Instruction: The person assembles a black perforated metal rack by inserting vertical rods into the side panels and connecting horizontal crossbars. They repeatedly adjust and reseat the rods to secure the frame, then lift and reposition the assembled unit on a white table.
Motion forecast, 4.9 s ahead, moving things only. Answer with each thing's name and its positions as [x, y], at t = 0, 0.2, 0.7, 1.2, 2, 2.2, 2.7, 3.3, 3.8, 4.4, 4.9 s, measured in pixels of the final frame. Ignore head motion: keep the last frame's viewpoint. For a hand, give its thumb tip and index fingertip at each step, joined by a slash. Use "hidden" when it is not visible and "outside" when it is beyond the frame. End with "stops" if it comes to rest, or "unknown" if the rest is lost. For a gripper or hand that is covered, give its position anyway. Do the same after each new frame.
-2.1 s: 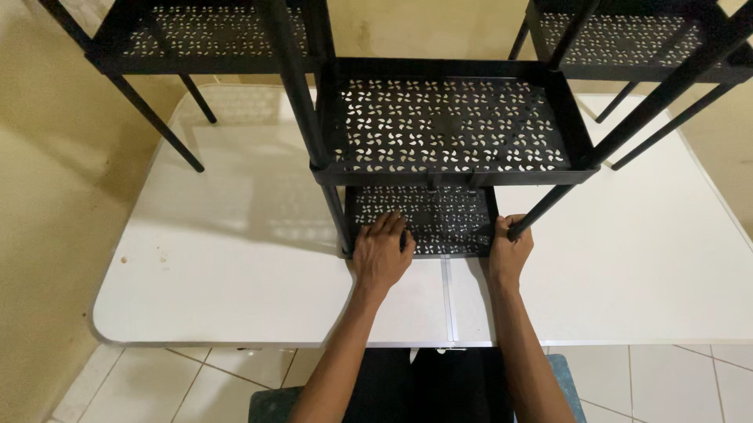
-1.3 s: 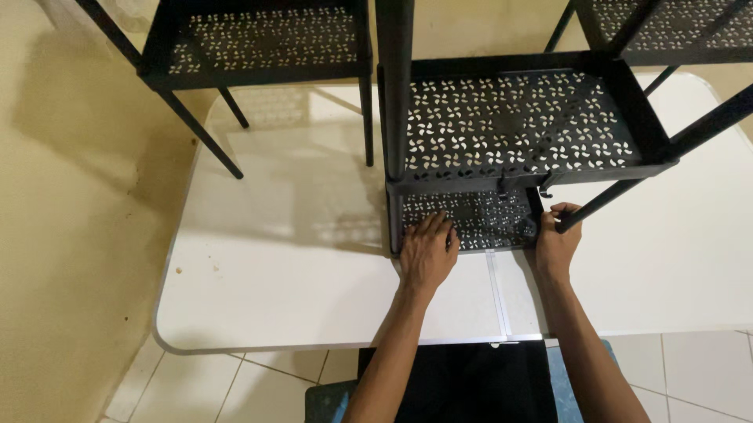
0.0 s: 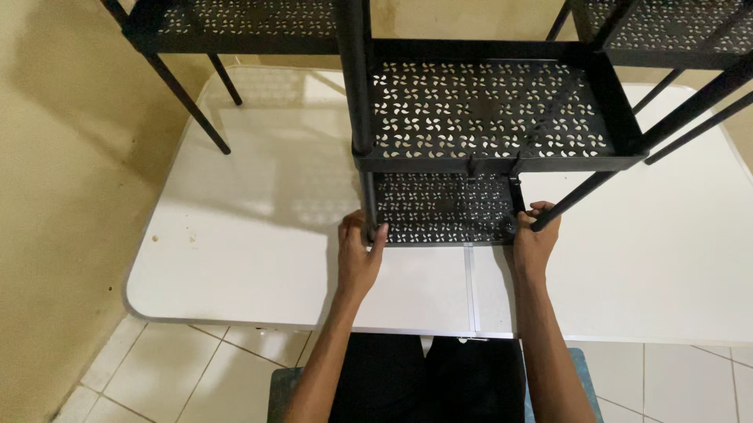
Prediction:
black perforated rack with hooks: [488, 120] [489, 125] [497, 124] [496, 132] [509, 138] [516, 132] [500, 127] [505, 130] [509, 129] [504, 128] [497, 131]
left hand: [388, 227]/[374, 220] [384, 233]/[379, 228] [381, 232]/[367, 206] [379, 236]/[378, 212] [389, 259]/[372, 229] [386, 257]/[379, 243] [393, 256]/[380, 238] [394, 259]/[383, 236] [383, 257]/[373, 233] [374, 242]/[373, 229] [377, 234]/[374, 232]
right hand: [521, 216]/[534, 206] [521, 218]/[535, 208] [504, 241]/[537, 227] [355, 227]/[368, 204] [364, 234]/[371, 237] [362, 235]/[373, 241] [367, 204]/[370, 208] [372, 218]/[376, 226] [369, 231]/[370, 238] [502, 260]/[510, 246] [533, 249]/[536, 234]

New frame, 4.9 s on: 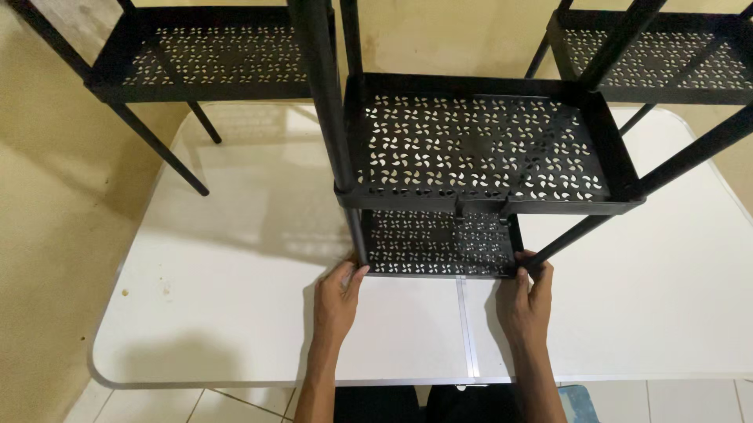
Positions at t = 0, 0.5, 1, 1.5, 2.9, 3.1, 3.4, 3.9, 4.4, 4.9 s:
black perforated rack with hooks: [476, 155] [472, 127] [465, 98] [471, 100] [461, 66] [459, 64] [460, 56] [457, 48] stops
black two-tray rack with rod legs: [221, 56] [221, 56] [221, 56] [221, 56] [221, 58] [221, 56] [222, 59] [218, 65] [221, 67] [228, 74]
left hand: [366, 265]/[363, 262] [368, 241]/[361, 244] [368, 218]/[360, 220] [347, 164]/[329, 139] [365, 196]/[342, 179] [364, 196]/[343, 179] [362, 198]/[343, 182] [358, 195]/[342, 183] [354, 197]/[336, 180] [349, 195]/[339, 183]
right hand: [522, 268]/[524, 253] [518, 239]/[519, 225] [510, 214]/[512, 199] [481, 227]/[521, 195] [471, 194]/[501, 173] [469, 191]/[500, 171] [467, 186]/[499, 166] [469, 177]/[493, 156] [416, 216]/[452, 184] [374, 201]/[380, 169]

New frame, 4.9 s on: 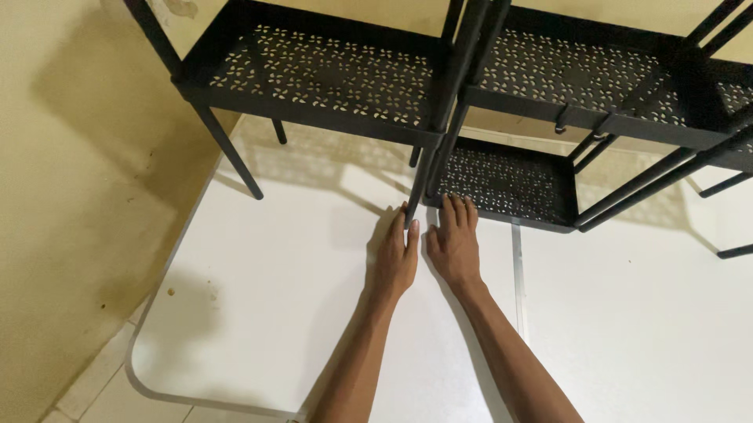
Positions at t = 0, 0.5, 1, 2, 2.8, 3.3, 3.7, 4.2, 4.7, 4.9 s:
black perforated rack with hooks: [574, 88] [582, 91] [609, 106] stops
black two-tray rack with rod legs: [324, 73] [323, 71] [326, 83] [327, 114] [328, 123] [339, 135] [339, 139] [348, 138] [325, 145] [311, 164]
left hand: [417, 221]/[405, 205] [410, 220]/[405, 206] [244, 143]/[198, 116] [192, 147]/[177, 126] [257, 259]/[273, 266] [262, 271]/[273, 276] [268, 273]/[274, 281] [256, 281]/[272, 293] [216, 364]/[245, 368] [211, 373]/[244, 381]
right hand: [434, 228]/[448, 197] [441, 230]/[448, 202] [440, 233]/[452, 204] [433, 235]/[453, 197] [420, 238]/[418, 230] [436, 251]/[435, 250] [432, 258]/[431, 259] [433, 257]/[429, 257] [474, 297]/[467, 268] [481, 308]/[471, 277]

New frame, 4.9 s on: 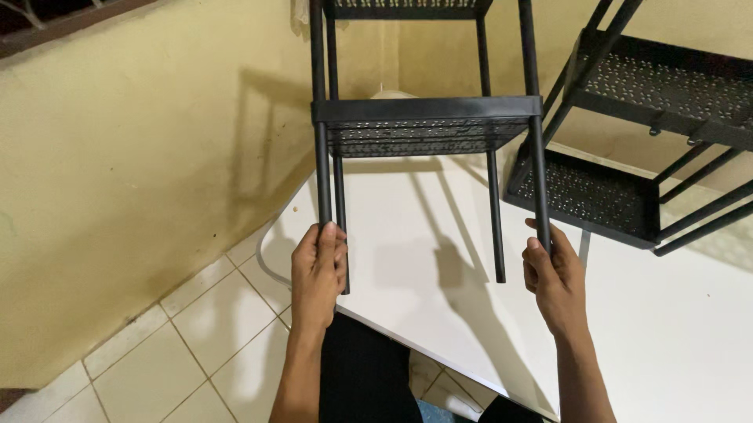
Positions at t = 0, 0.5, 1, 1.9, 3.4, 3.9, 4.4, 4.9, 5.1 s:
black two-tray rack with rod legs: [424, 106] [421, 154] [424, 159] [411, 169] stops
left hand: [330, 225]/[345, 245] [347, 236]/[362, 250] [334, 273]/[355, 273] [471, 243]/[480, 229] [495, 186]/[499, 158] stops
right hand: [531, 241]/[526, 224] [528, 250]/[521, 240] [555, 283]/[530, 262] [496, 327]/[505, 312] [538, 290]/[506, 273] [527, 285]/[500, 281] [546, 299]/[535, 296] [551, 330]/[523, 317] [562, 335]/[524, 322]

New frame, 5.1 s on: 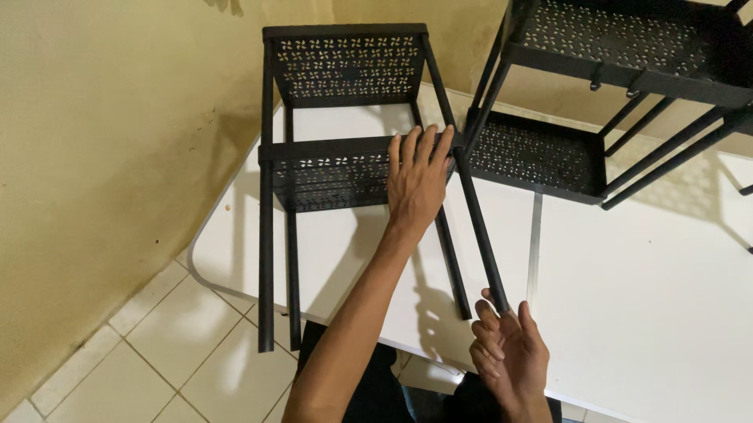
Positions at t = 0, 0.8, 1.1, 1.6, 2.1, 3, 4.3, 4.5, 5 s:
black two-tray rack with rod legs: [355, 146] [357, 146] [358, 147] [355, 146] [355, 147] [356, 147] [383, 161] [383, 169] [393, 180]
left hand: [447, 162]/[449, 127] [415, 184]/[445, 137] [435, 163]/[440, 135] [464, 120]/[448, 145] [463, 124]/[447, 149] [461, 127]/[446, 143] [371, 349]/[376, 370] [397, 364]/[397, 386] [313, 298]/[322, 297]
right hand: [523, 303]/[485, 295] [509, 297]/[476, 287] [513, 282]/[489, 267] [494, 233]/[460, 223] [479, 235]/[462, 228] [494, 257]/[469, 244] [552, 256]/[546, 237] [568, 252]/[561, 239] [479, 344]/[456, 317]

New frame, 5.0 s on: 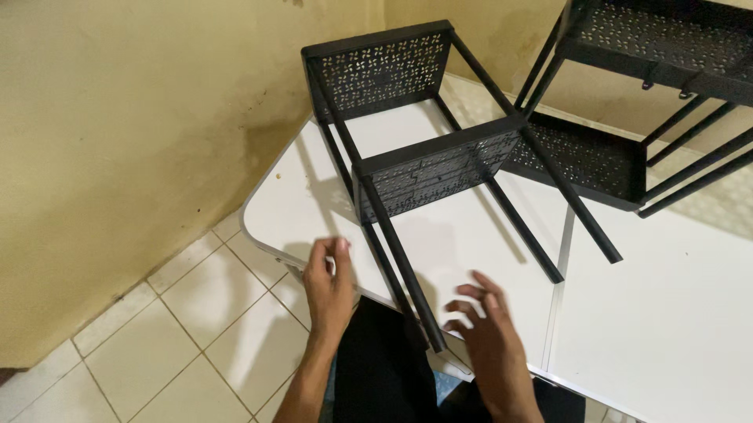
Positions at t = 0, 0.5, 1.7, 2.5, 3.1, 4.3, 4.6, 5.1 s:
black two-tray rack with rod legs: [421, 148] [421, 152] [454, 182] [469, 185] [471, 184] [480, 179] stops
left hand: [341, 245]/[348, 249] [370, 160]/[367, 162] [442, 237]/[458, 240] [443, 289]/[444, 272] [449, 289]/[450, 273] [409, 188]/[411, 228] [411, 195]/[410, 234] [411, 199]/[412, 236]
right hand: [487, 293]/[468, 276] [439, 287]/[410, 282] [517, 323]/[513, 288] [538, 347]/[534, 327] [498, 311]/[495, 289] [653, 299]/[634, 339] [650, 306]/[626, 343] [612, 292]/[593, 329]

